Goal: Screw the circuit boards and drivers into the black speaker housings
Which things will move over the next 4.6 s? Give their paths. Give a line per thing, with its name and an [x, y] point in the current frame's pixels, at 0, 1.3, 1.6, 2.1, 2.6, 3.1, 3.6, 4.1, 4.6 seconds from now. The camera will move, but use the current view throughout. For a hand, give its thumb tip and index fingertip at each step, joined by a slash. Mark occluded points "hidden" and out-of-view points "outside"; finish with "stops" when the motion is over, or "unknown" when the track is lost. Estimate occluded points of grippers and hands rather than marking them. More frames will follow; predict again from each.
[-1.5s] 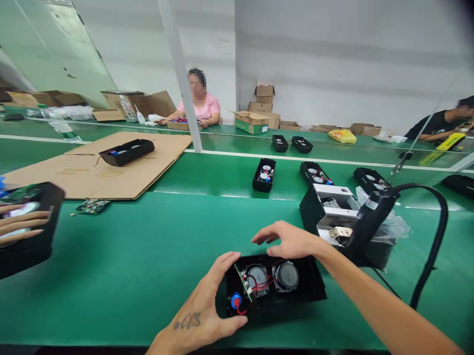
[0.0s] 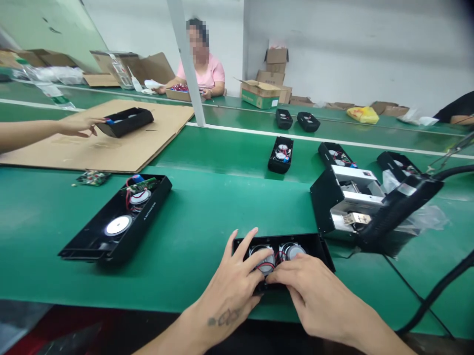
black speaker housing with two drivers: [283, 260] [285, 242] [283, 241] [284, 255] [280, 255] stops
black electric screwdriver: [398, 216] [398, 216] [398, 216] [398, 216] [433, 224] [422, 199] [445, 262] [421, 264] outside
left hand: [260, 290]/[268, 278] [269, 270]/[262, 257] [271, 264]/[260, 252] [264, 278]/[262, 277] [261, 272]/[257, 275] [270, 278]/[259, 272] [269, 279]/[260, 275] [267, 278]/[258, 276] [271, 279]/[261, 273]
right hand: [288, 288]/[266, 290] [274, 261]/[263, 242] [272, 252]/[262, 236] [384, 215]/[421, 198] [387, 217]/[398, 213] [374, 206]/[389, 203] [355, 250]/[383, 223] [332, 250]/[348, 235] [389, 221]/[420, 214]

